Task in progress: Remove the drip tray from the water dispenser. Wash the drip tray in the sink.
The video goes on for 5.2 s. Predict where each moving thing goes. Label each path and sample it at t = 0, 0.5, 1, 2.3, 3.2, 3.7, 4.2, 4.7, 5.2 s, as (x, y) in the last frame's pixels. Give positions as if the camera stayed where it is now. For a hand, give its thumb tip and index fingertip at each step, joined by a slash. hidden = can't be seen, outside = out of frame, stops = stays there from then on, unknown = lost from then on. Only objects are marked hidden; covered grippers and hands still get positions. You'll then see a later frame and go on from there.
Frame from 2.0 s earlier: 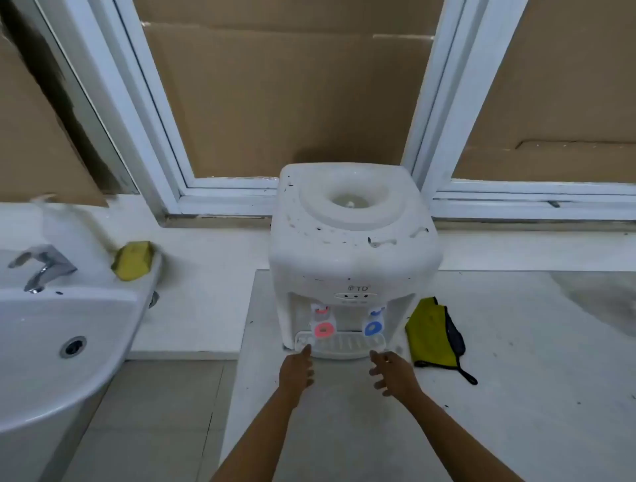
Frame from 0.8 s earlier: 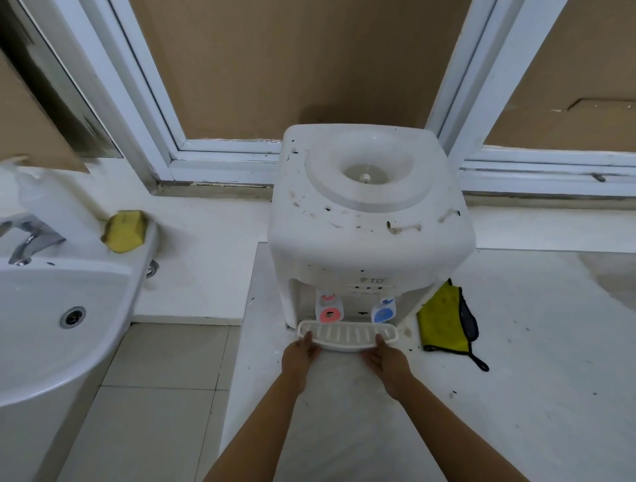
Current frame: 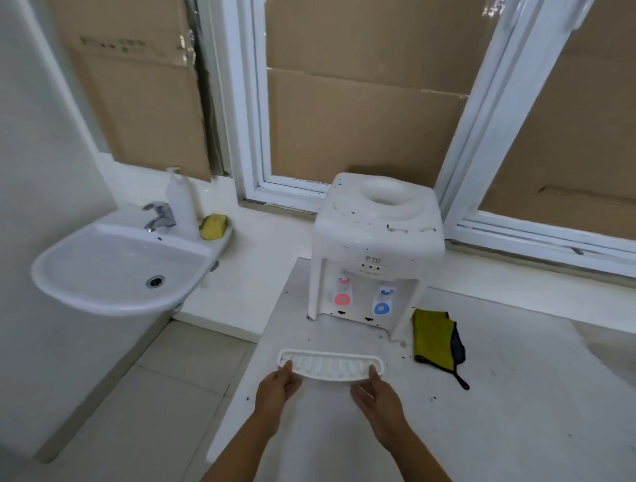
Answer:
white slotted drip tray: (331, 366) (237, 390) (124, 333) (169, 261) (130, 243) (132, 244) (131, 245) (135, 245) (158, 255)
left hand: (291, 367)/(298, 377) (187, 399)/(199, 408) (78, 338)/(95, 347) (143, 266)/(150, 272) (135, 268)/(142, 275) (127, 257)/(145, 245) (128, 253)/(139, 246) (130, 240)/(140, 232) (148, 211)/(152, 207)
right hand: (369, 370)/(360, 376) (283, 384)/(278, 385) (167, 328)/(163, 332) (189, 259)/(190, 266) (139, 250)/(140, 244) (135, 245)/(139, 242) (133, 248)/(137, 243) (150, 244)/(153, 243) (178, 256)/(177, 260)

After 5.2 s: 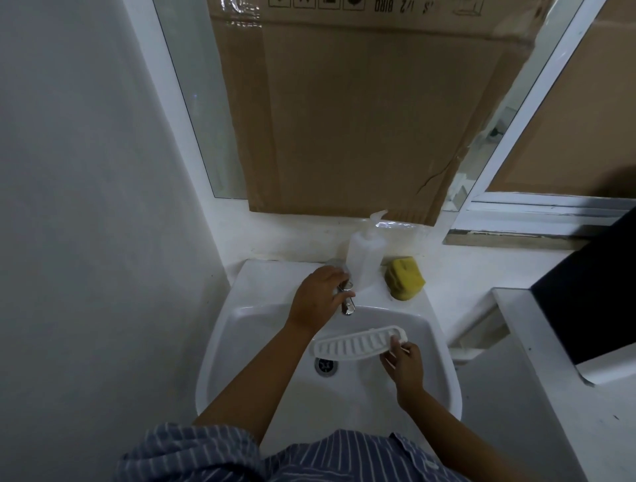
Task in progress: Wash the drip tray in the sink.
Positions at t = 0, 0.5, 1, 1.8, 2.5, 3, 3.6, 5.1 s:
white slotted drip tray: (359, 344) (357, 340) (354, 337) (371, 334) (335, 335) (322, 334) (327, 340) (345, 335)
left hand: (352, 291)/(347, 280) (340, 292)/(347, 280) (340, 269)/(339, 256) (312, 345)/(313, 348) (294, 338)/(293, 339) (280, 334)/(280, 336) (285, 338)/(284, 336) (317, 319)/(311, 304)
right hand: (392, 340)/(392, 347) (394, 338)/(392, 343) (391, 336)/(382, 338) (397, 327)/(397, 334) (373, 333)/(374, 335) (366, 334)/(363, 338) (373, 343)/(369, 345) (381, 343)/(382, 353)

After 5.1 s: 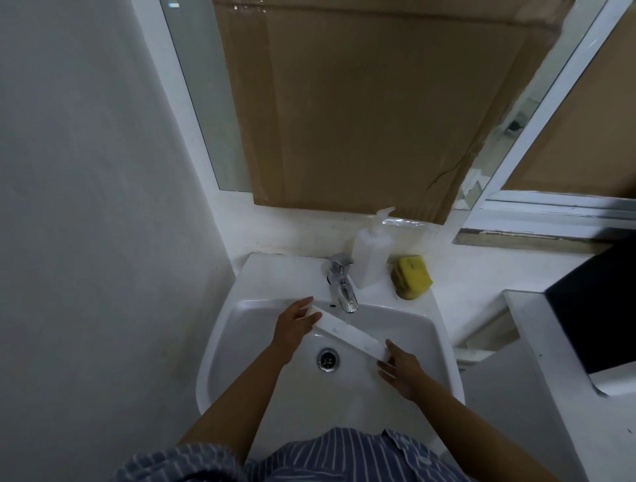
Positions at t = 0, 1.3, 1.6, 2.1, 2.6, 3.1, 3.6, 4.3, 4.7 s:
white slotted drip tray: (348, 333) (363, 338) (345, 336) (313, 331) (337, 325) (372, 323) (371, 325) (304, 329) (314, 337)
left hand: (320, 315)/(314, 300) (337, 323)/(339, 308) (306, 330)/(307, 321) (274, 351)/(273, 340) (295, 347)/(296, 338) (333, 337)/(335, 332) (333, 331)/(334, 327) (263, 330)/(261, 327) (276, 324)/(276, 331)
right hand: (384, 342)/(385, 353) (402, 354)/(397, 365) (393, 348)/(388, 353) (358, 324)/(361, 323) (382, 316)/(381, 309) (421, 316)/(420, 309) (421, 323)/(419, 315) (348, 333)/(347, 332) (356, 327)/(356, 338)

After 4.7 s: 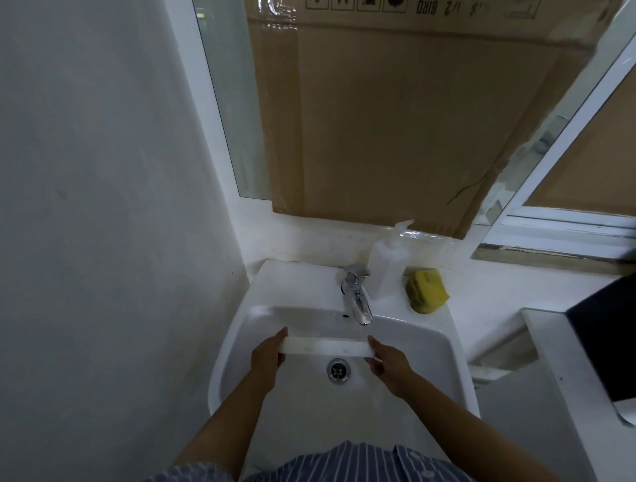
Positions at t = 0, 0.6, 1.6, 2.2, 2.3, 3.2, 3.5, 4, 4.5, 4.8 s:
white slotted drip tray: (326, 347) (368, 344) (335, 352) (323, 352) (323, 351) (327, 359) (324, 360) (356, 356) (361, 352) (355, 354)
left hand: (289, 331)/(288, 339) (339, 327)/(332, 334) (300, 334)/(301, 342) (293, 328)/(287, 346) (294, 325)/(289, 343) (299, 332)/(294, 343) (335, 343)/(322, 334) (351, 354)/(348, 332) (341, 355)/(344, 326) (330, 357)/(334, 328)
right hand: (369, 339)/(369, 349) (406, 350)/(402, 358) (376, 337)/(377, 358) (386, 289)/(373, 305) (378, 270)/(365, 294) (376, 314)/(370, 334) (380, 367)/(378, 371) (365, 378)/(373, 349) (376, 374)/(389, 365) (375, 383)/(389, 373)

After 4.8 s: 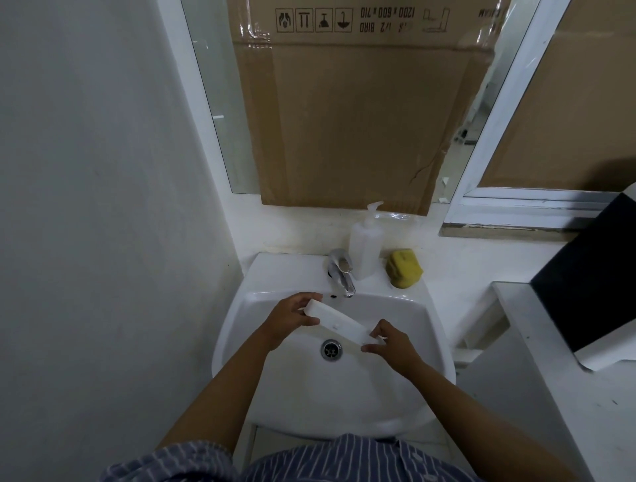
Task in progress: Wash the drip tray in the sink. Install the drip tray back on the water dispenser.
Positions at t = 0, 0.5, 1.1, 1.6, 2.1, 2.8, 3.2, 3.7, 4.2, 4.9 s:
white slotted drip tray: (342, 323) (342, 326) (344, 330) (345, 342) (339, 348) (422, 383) outside outside outside outside
left hand: (319, 323)/(321, 300) (310, 328)/(309, 307) (308, 332)/(306, 313) (308, 339)/(306, 325) (299, 322)/(302, 343) (369, 342)/(371, 359) outside outside outside outside
right hand: (362, 350)/(375, 341) (364, 351)/(374, 327) (365, 348)/(372, 327) (368, 357)/(376, 334) (377, 342)/(380, 335) (489, 397)/(477, 394) outside outside outside outside

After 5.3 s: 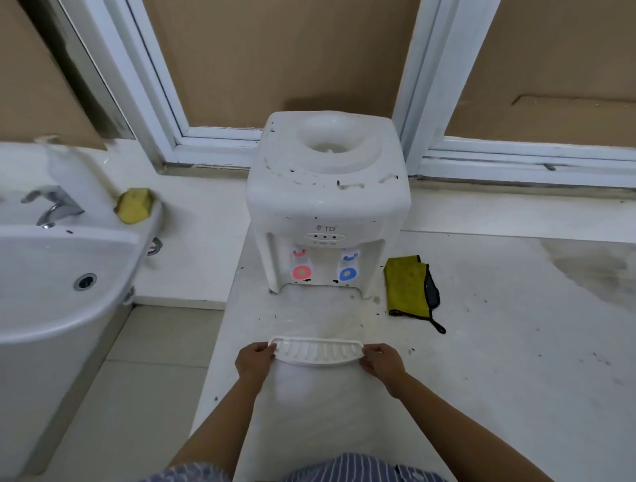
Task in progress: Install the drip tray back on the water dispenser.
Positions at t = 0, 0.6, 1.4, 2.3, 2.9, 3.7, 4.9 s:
white slotted drip tray: (317, 351) (303, 346) stops
yellow cloth with black trim: (410, 288) (410, 288) (409, 283) (392, 324) (334, 332) (328, 302) (298, 296)
left hand: (276, 345)/(273, 348) (298, 318)/(302, 318) (398, 298)/(399, 299) (388, 310)/(382, 312) (328, 319)/(328, 317) (282, 288)/(273, 269) (259, 286)/(266, 266)
right hand: (364, 350)/(362, 353) (394, 331)/(389, 329) (415, 301)/(429, 297) (414, 299)/(391, 303) (364, 313)/(337, 311) (343, 284)/(351, 286) (314, 287)/(316, 288)

